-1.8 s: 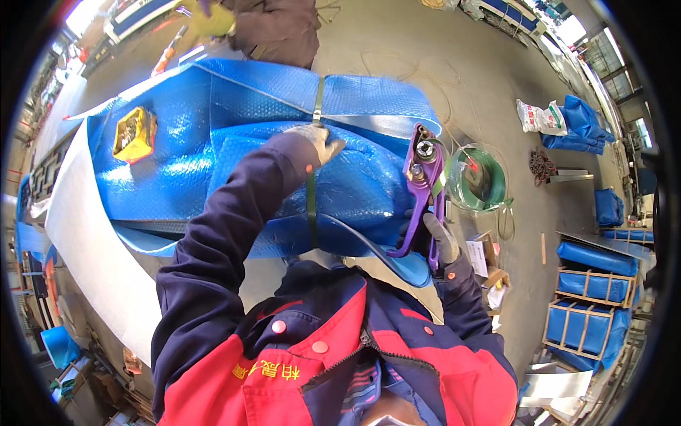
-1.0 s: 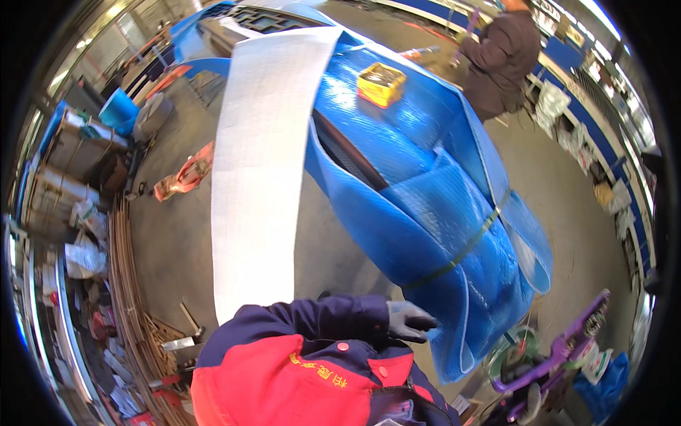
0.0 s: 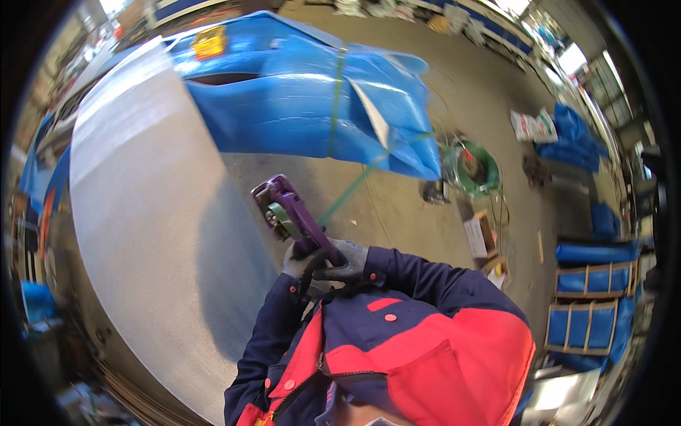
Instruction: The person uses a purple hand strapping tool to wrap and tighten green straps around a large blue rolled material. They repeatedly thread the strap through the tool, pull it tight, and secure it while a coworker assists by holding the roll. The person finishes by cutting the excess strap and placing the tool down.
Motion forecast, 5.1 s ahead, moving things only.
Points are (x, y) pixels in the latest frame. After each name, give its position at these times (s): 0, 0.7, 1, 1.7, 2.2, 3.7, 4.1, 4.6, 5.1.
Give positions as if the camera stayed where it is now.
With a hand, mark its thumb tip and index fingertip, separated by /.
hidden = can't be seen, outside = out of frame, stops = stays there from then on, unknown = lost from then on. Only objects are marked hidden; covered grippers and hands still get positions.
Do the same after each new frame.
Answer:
purple strapping tool: (294, 216) (424, 235) (433, 203) (424, 207) (400, 214) (310, 50) (234, 56) (236, 50) (236, 50)
loose green plastic strap: (340, 202) (439, 226) (445, 209) (467, 216) (441, 233) (358, 91) (561, 172) (535, 190) (526, 251)
left hand: (322, 245)/(315, 229) (411, 251)/(410, 244) (425, 232)/(420, 226) (396, 234)/(393, 224) (366, 229)/(369, 217) (303, 68)/(306, 75) (225, 58)/(228, 66) (350, 132)/(354, 122) (461, 202)/(447, 195)
right hand: (321, 276)/(311, 258) (458, 198)/(451, 201) (444, 243)/(436, 230) (460, 228)/(464, 201) (443, 246)/(445, 237) (386, 110)/(373, 112) (541, 176)/(527, 174) (593, 191)/(580, 178) (622, 320)/(616, 318)

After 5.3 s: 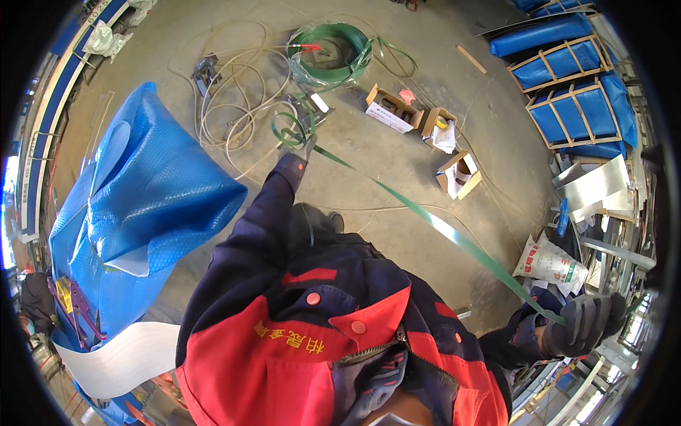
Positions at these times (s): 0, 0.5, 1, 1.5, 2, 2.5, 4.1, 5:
loose green plastic strap: (420, 213) (302, 127) (200, 86) (228, 90) (236, 147) (255, 159) (353, 75) (362, 78)
red air blow gun with hose: (310, 47) (310, 47) (310, 47) (310, 47) (310, 47) (310, 47) (310, 47) (264, 22)
left hand: (311, 141)/(294, 141) (231, 129)/(251, 127) (204, 114)/(205, 114) (201, 128)/(196, 127) (247, 236)/(241, 238) (291, 191)/(289, 192) (259, 182)/(255, 185) (250, 38)/(247, 38)
right hand: (621, 311)/(610, 321) (510, 122)/(496, 119) (336, 66)/(336, 57) (272, 66)/(272, 71) (307, 90)/(308, 89) (326, 102)/(338, 105) (355, 61)/(355, 62) (379, 66)/(376, 68)

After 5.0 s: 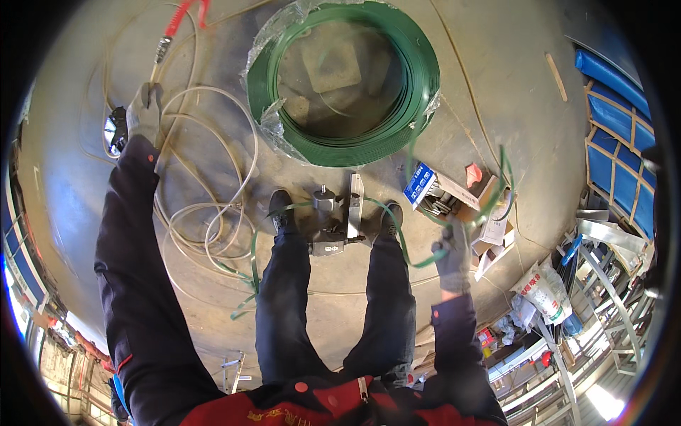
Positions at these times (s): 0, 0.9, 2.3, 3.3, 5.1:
loose green plastic strap: (424, 262) hidden outside outside outside

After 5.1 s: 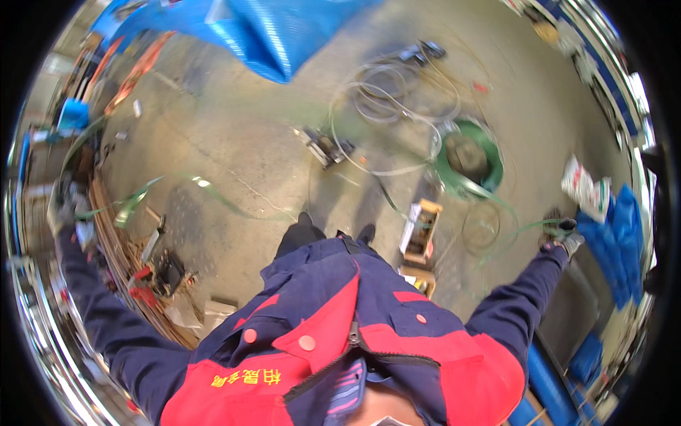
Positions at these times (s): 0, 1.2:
loose green plastic strap: (287, 119) (131, 49)
left hand: (64, 186)/(62, 171) (65, 191)/(61, 185)
right hand: (583, 234)/(573, 221) outside

